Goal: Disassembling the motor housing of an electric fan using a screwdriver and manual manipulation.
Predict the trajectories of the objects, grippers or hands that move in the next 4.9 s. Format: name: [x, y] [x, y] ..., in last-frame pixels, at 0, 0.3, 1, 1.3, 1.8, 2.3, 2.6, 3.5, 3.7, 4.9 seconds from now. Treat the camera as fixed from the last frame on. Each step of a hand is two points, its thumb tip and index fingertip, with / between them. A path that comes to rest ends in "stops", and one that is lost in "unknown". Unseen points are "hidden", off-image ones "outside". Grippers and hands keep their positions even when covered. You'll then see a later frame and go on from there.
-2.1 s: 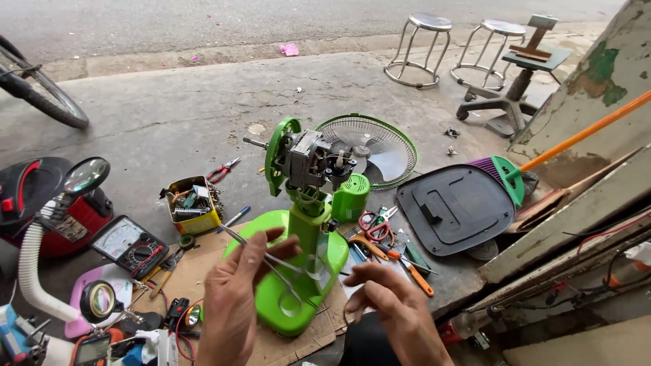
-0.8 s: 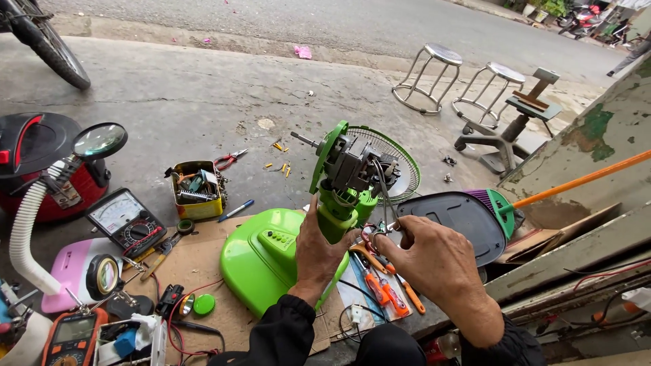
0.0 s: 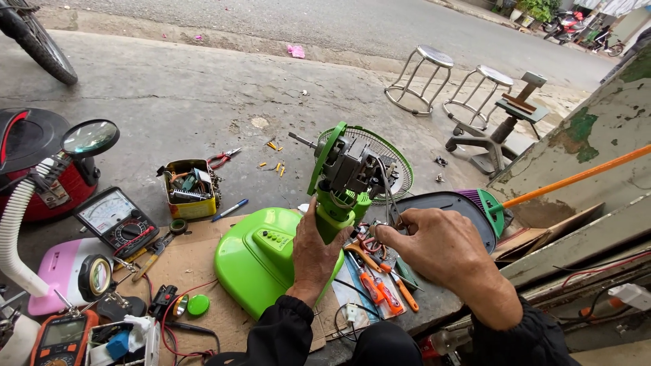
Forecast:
green fan body with exposed motor: [327, 224] [327, 224] [327, 224] [328, 223] [330, 224] [330, 226] [327, 231] [329, 233] [340, 228] [290, 203]
long steel forceps: [389, 195] [387, 201] [376, 193] [372, 189] [379, 196] [397, 204] [425, 212] [333, 97] [406, 85] [365, 284]
left hand: [354, 230]/[316, 199] [354, 229]/[316, 199] [353, 230]/[317, 201] [353, 231]/[318, 203] [353, 230]/[318, 203] [351, 235]/[320, 206] [347, 241]/[313, 213] [310, 246]/[333, 234] [314, 234]/[339, 235] [309, 203]/[277, 204]
right hand: [379, 231]/[398, 241] [381, 236]/[392, 246] [358, 213]/[373, 242] [355, 204]/[371, 232] [371, 215]/[383, 240] [391, 235]/[388, 245] [423, 241]/[408, 244] [332, 150]/[354, 116] [385, 148]/[415, 120] [350, 283]/[350, 290]

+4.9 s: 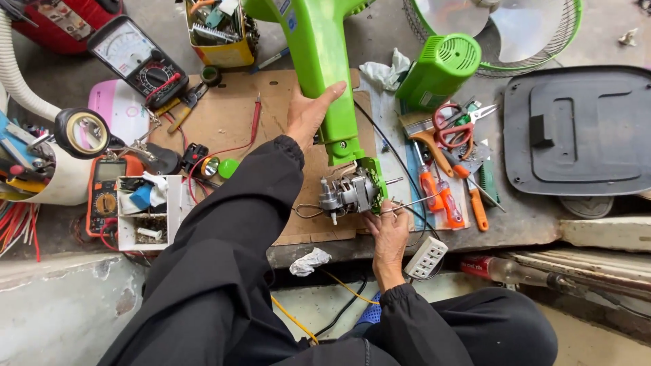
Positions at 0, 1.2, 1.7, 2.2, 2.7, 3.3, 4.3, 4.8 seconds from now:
green fan body with exposed motor: [325, 76] [321, 93] [326, 92] [331, 99] [331, 99] [328, 106] stops
long steel forceps: [409, 204] [396, 182] [428, 228] [429, 230] [370, 253] [358, 253] [352, 255] [359, 252]
crumpled white tissue: [309, 261] [309, 261] [309, 261] [314, 255] [311, 289] stops
left hand: [351, 80]/[313, 76] [335, 200]/[319, 198] [338, 203]/[325, 198] [310, 266]/[311, 265] [343, 219]/[311, 207] [350, 210]/[335, 203] [341, 214]/[329, 181] [342, 221]/[328, 182]
right hand: [389, 200]/[389, 205] [365, 204]/[370, 202] [398, 235]/[394, 235] [401, 235]/[395, 238] [354, 285]/[359, 279] [351, 290]/[352, 280] [345, 293]/[349, 282] [346, 286]/[356, 276]

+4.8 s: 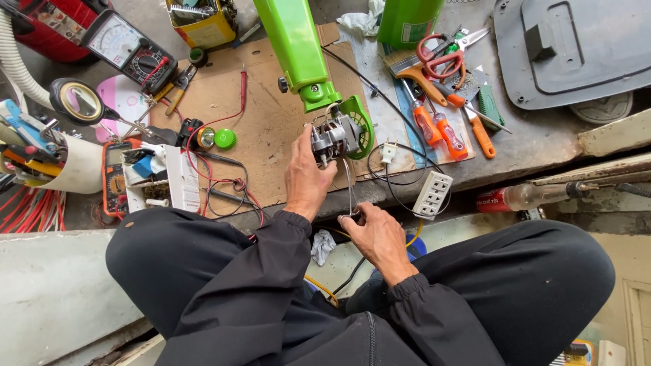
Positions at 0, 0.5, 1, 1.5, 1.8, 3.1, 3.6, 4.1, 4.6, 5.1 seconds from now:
long steel forceps: [351, 190] [353, 181] [351, 178] [349, 174] [347, 171] [346, 178] [354, 182] [338, 187] stops
right hand: [341, 222]/[353, 216] [357, 211]/[370, 198] [360, 208]/[371, 198] [364, 204]/[374, 192] [370, 195]/[374, 181] [356, 205]/[360, 196] [359, 213]/[365, 205] [336, 207]/[335, 206] stops

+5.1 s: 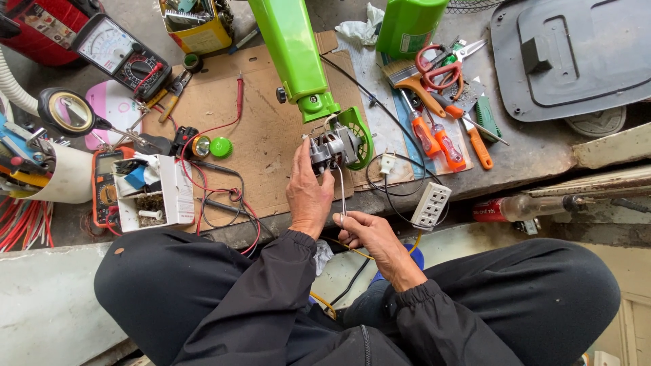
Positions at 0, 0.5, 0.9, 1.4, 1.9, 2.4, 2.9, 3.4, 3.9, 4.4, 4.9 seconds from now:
green fan body with exposed motor: [295, 58] [294, 57] [294, 56] [295, 58] [288, 30] stops
long steel forceps: [343, 198] [343, 201] [341, 199] [345, 203] [342, 220] [336, 237] [383, 175] hidden hidden hidden hidden
left hand: [327, 175]/[307, 139] [327, 175]/[306, 139] [327, 173]/[306, 138] [327, 173]/[305, 138] [314, 196]/[314, 181] [308, 195]/[316, 187] [299, 197]/[298, 199] [247, 164]/[254, 162] [269, 128]/[268, 131] outside [171, 150]/[180, 154]
right hand: [340, 218]/[338, 215] [342, 221]/[338, 218] [338, 224]/[337, 217] [339, 233]/[340, 222] [339, 262]/[341, 250] [340, 272]/[328, 261] [370, 200]/[385, 193] [392, 141]/[400, 124] [363, 141]/[370, 113] [378, 179]/[386, 165] [316, 138]/[324, 107]

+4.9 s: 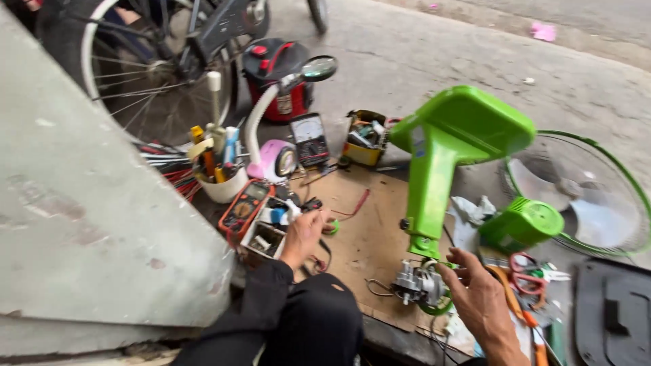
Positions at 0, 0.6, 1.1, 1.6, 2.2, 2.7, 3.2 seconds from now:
left hand: [326, 216]/[326, 220] [273, 222]/[272, 221] [258, 235]/[253, 221] [259, 239]/[255, 226] [248, 240]/[241, 224] [256, 222]/[232, 205] [237, 181]/[224, 176]
right hand: [441, 272]/[451, 253] [427, 262]/[443, 236] [428, 259]/[439, 236] [423, 259]/[434, 235] [420, 258]/[430, 235] [419, 260]/[428, 237] [424, 265]/[437, 244]

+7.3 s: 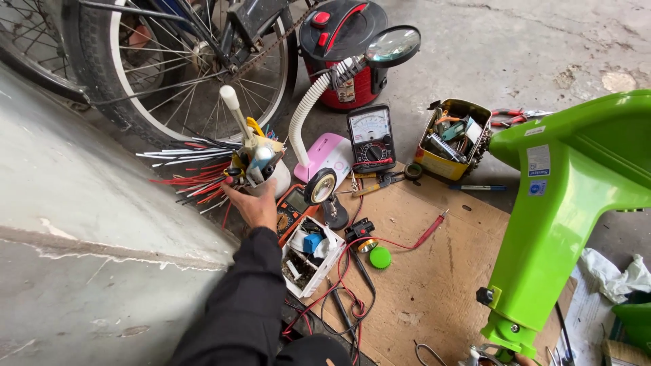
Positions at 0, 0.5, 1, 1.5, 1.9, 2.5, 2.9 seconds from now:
bundle of white zip ties: hidden hidden [271, 135] [468, 227] outside outside outside
left hand: [273, 178]/[221, 181] [282, 139]/[281, 140] [267, 117]/[258, 102] [389, 261]/[397, 241] outside outside outside

